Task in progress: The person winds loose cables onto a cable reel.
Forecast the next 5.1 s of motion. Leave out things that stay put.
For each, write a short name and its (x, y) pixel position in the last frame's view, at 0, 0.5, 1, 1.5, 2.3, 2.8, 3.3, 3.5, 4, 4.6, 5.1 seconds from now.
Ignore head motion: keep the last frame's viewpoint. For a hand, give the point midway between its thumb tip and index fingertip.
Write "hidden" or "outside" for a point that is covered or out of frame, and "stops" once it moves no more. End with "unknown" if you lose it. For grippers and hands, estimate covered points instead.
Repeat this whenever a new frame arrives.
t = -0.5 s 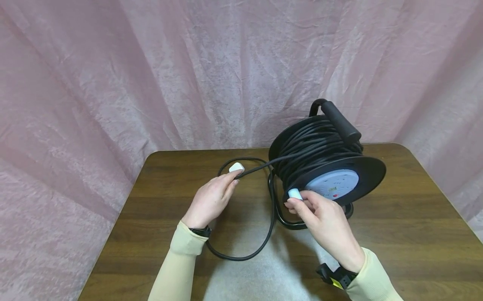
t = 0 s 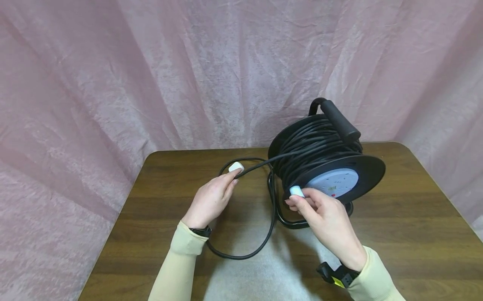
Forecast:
right hand: (289, 197) (292, 195) (294, 193) (299, 192) (306, 187) (316, 182) (327, 179) (329, 177) (337, 173) (346, 170) (349, 168)

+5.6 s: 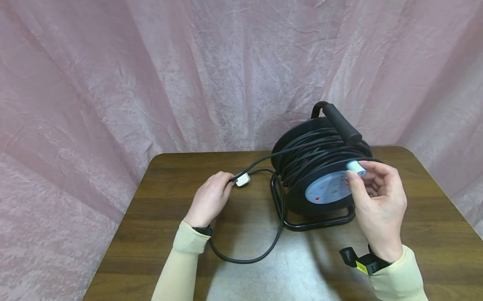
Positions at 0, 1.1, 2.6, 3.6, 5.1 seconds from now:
right hand: (353, 168) (366, 168) (382, 173) (384, 180) (376, 197)

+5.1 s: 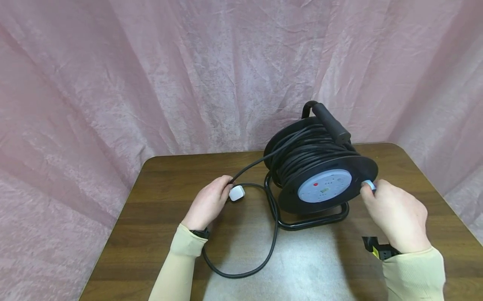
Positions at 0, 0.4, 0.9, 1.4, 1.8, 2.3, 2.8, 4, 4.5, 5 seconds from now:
black cable with white plug: (232, 180) (234, 180) (236, 181) (240, 184) (238, 184) (240, 182) (241, 183) stops
left hand: (231, 185) (233, 185) (234, 186) (238, 188) (237, 188) (237, 186) (238, 187) stops
right hand: (366, 193) (364, 196) (363, 199) (360, 202) (356, 204) (351, 207) (344, 211) (333, 215) (330, 216) (319, 218)

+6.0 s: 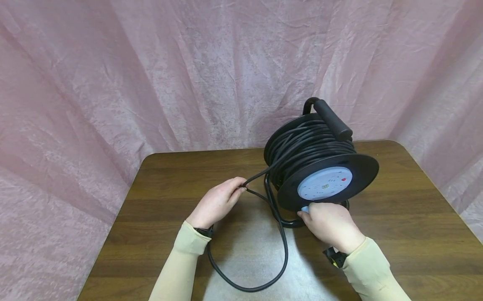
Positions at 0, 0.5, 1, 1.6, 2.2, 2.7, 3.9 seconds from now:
black cable with white plug: (246, 181) (241, 177) (236, 177) (224, 167) (204, 163) (162, 152) (196, 224)
left hand: (245, 188) (240, 183) (236, 182) (223, 172) (202, 167) (158, 152) (203, 221)

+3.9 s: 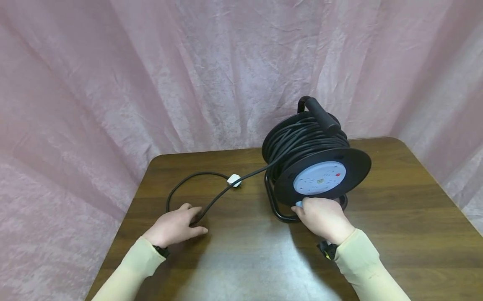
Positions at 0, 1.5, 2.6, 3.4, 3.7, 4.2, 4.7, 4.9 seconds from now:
black cable with white plug: (198, 219) (248, 177) (245, 183) (249, 193) (253, 200) (255, 203) stops
left hand: (205, 216) (247, 180) (245, 184) (247, 199) (250, 205) (252, 208) stops
right hand: (299, 213) (288, 211) (280, 208) (276, 200) (276, 199) (275, 195) (277, 192) (278, 191)

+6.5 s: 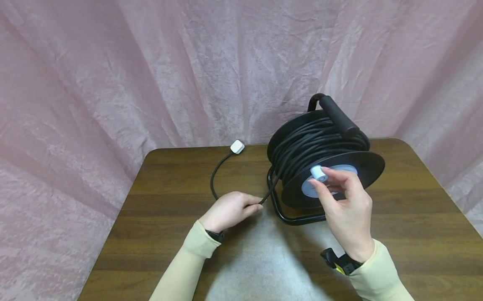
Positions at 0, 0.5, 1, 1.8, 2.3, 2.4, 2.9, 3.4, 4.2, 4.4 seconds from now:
right hand: (315, 178) (325, 173) (335, 168) (350, 164) (357, 161) (358, 161) (367, 160) (374, 160) (379, 165) (380, 167)

